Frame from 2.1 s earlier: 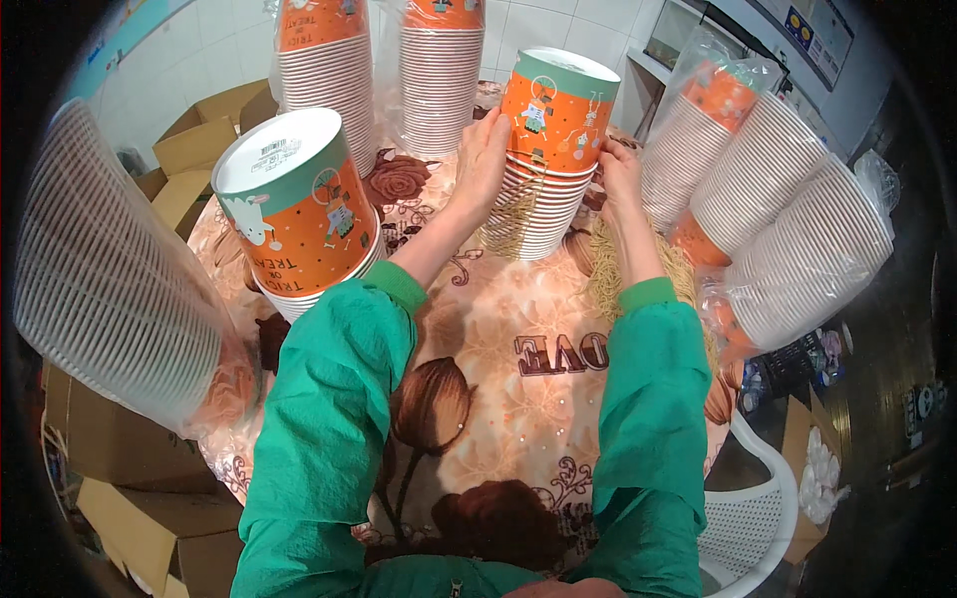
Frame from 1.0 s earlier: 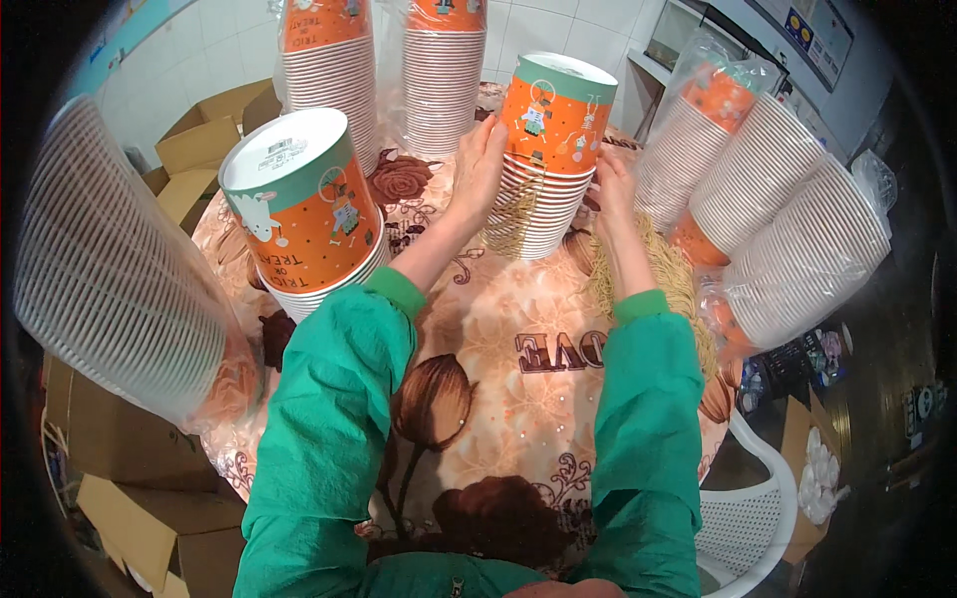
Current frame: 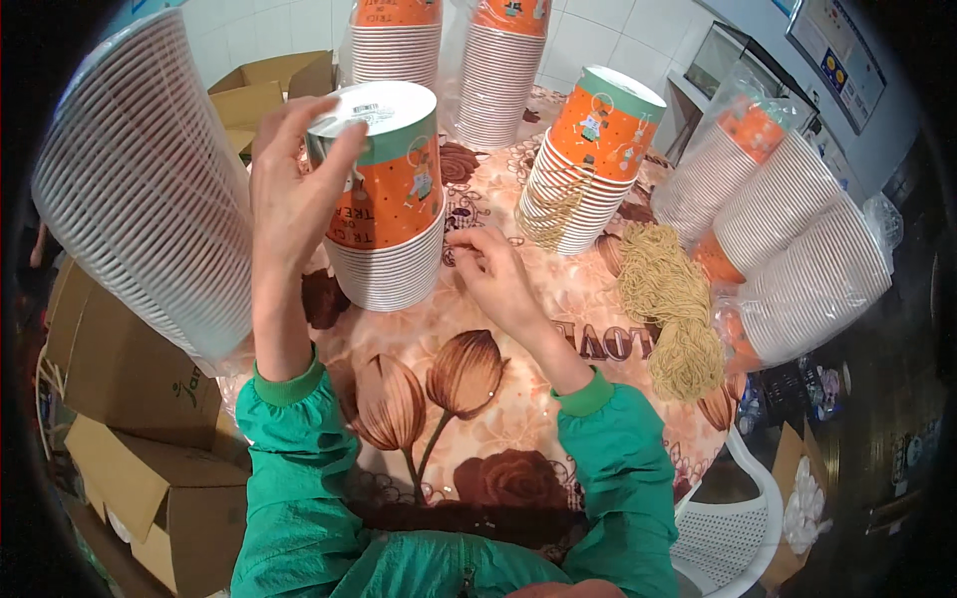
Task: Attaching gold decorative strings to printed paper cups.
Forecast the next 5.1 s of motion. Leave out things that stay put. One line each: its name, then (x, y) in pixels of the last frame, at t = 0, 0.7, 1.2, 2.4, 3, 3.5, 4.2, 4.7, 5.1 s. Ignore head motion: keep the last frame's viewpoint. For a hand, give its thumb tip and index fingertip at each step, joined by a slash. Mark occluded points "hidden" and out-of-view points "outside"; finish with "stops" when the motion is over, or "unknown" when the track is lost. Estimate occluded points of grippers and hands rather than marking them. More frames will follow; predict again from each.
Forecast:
orange and green printed paper cup: (377, 169) (380, 172) (377, 168) (555, 214) (553, 234) (556, 231) (558, 232) (557, 244) (551, 236)
left hand: (349, 128)/(336, 109) (352, 143)/(351, 137) (349, 129)/(346, 115) (498, 202)/(500, 192) (509, 257)/(522, 241) (511, 239)/(514, 226) (513, 251)/(521, 233) (514, 267)/(520, 256) (509, 233)/(511, 225)
right hand: (460, 250)/(454, 237) (404, 237)/(457, 156) (400, 131)/(403, 109) (613, 254)/(617, 245) (607, 261)/(605, 257) (590, 272)/(599, 265) (602, 268)/(602, 269) (608, 269)/(609, 267) (592, 275)/(601, 273)

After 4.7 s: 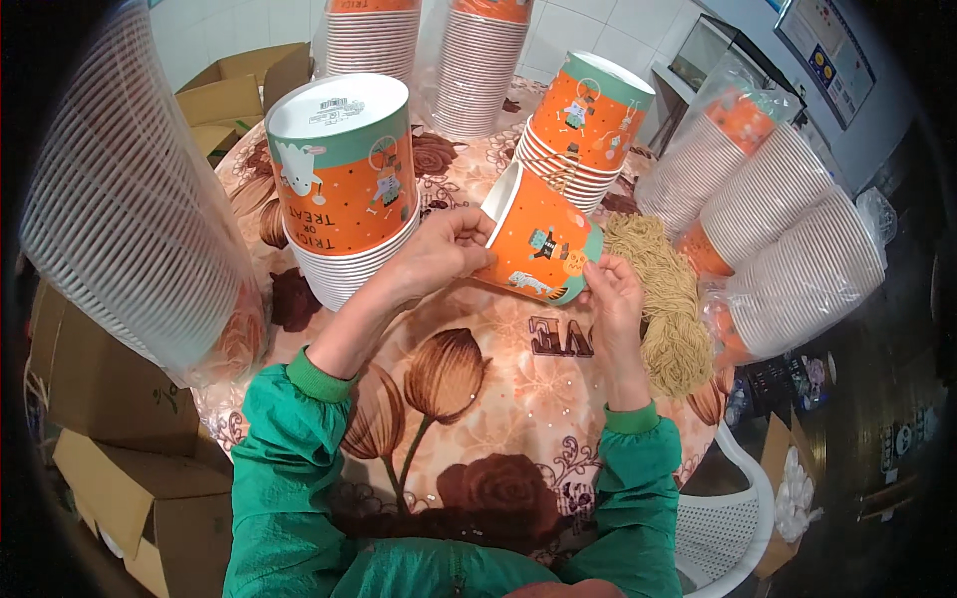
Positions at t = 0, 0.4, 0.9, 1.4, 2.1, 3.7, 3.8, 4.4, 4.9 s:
orange and green printed paper cup: (538, 236) (531, 228) (539, 233) (532, 222) (538, 212) (524, 233) stops
left hand: (493, 261)/(499, 250) (487, 226)/(490, 218) (489, 255)/(497, 239) (491, 236)/(496, 219) (493, 235)/(498, 214) (525, 269)/(529, 262) (527, 272)/(530, 262) (529, 275)/(532, 265) (523, 267)/(525, 259)
right hand: (593, 262)/(594, 260) (576, 269)/(586, 266) (593, 264)/(594, 262) (574, 274)/(585, 269) (572, 272)/(583, 268) (547, 267)/(555, 259) (545, 267)/(556, 259) (548, 269)/(557, 261) (548, 273)/(552, 250)

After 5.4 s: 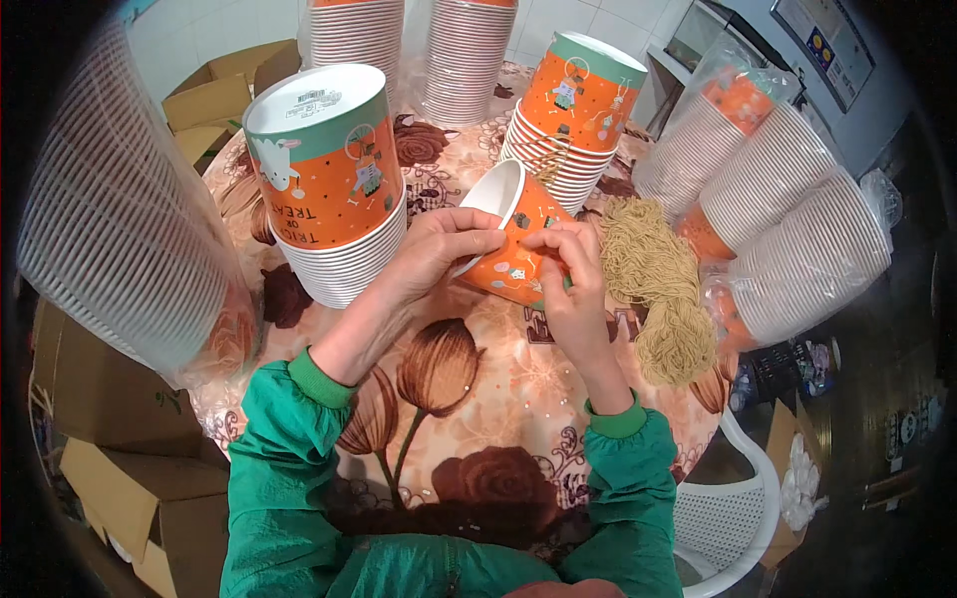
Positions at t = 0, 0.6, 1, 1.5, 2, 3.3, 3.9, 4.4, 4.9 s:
orange and green printed paper cup: (517, 233) (516, 259) (519, 265) (518, 235) (496, 236) (484, 233) (506, 257) (499, 251) (520, 262)
left hand: (502, 235)/(511, 230) (480, 226)/(487, 219) (472, 226)/(478, 217) (481, 255)/(497, 242) (458, 254)/(467, 245) (496, 285)/(490, 276) (474, 290)/(473, 279) (506, 305)/(495, 293) (485, 286)/(486, 278)
right hand: (547, 266)/(527, 239) (590, 237)/(603, 224) (579, 239)/(574, 233) (582, 243)/(584, 213) (566, 247)/(564, 230) (530, 284)/(525, 267) (591, 268)/(580, 270) (541, 295)/(541, 285) (604, 263)/(591, 251)

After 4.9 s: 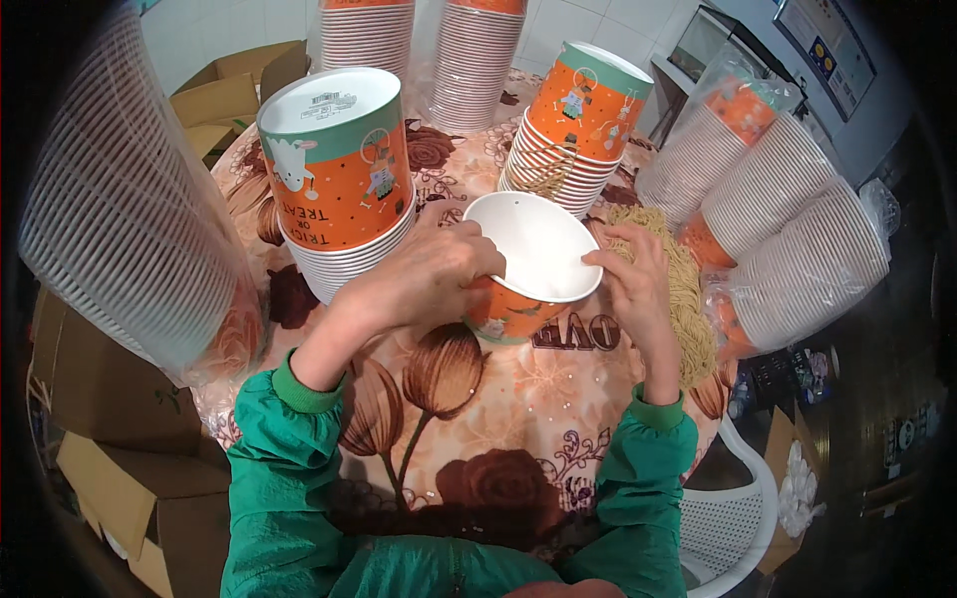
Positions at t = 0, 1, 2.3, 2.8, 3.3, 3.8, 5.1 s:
orange and green printed paper cup: (526, 266) (492, 249) (490, 236) stops
gold string: hidden hidden (536, 294) (534, 292) (491, 323) (535, 298) (519, 302)
left hand: (491, 290)/(493, 281) (518, 305)/(519, 289) (511, 279)/(522, 266) (525, 293)/(528, 279) (491, 310)/(485, 313) (495, 271)/(483, 282) (498, 275)/(485, 281)
right hand: (607, 268)/(594, 256) (624, 286)/(623, 283) (548, 310)/(547, 306) (539, 300)/(538, 297) (500, 331)/(499, 326) (580, 292)/(577, 292) (549, 322)/(550, 309)

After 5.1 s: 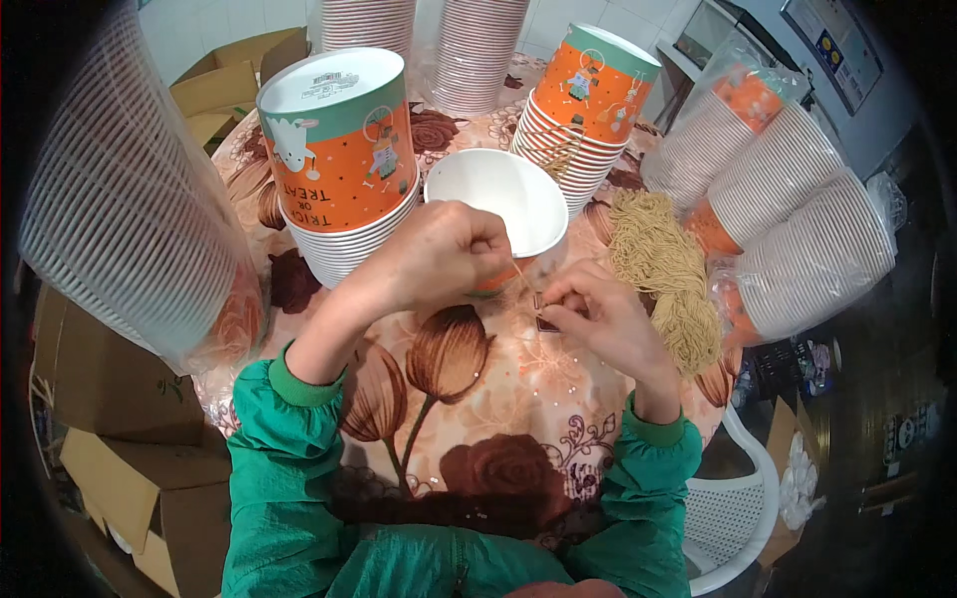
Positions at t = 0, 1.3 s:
gold string: (526, 284) (546, 268)
left hand: (505, 256)/(492, 262) (516, 257)/(514, 242)
right hand: (556, 305)/(557, 292) (568, 261)/(565, 262)

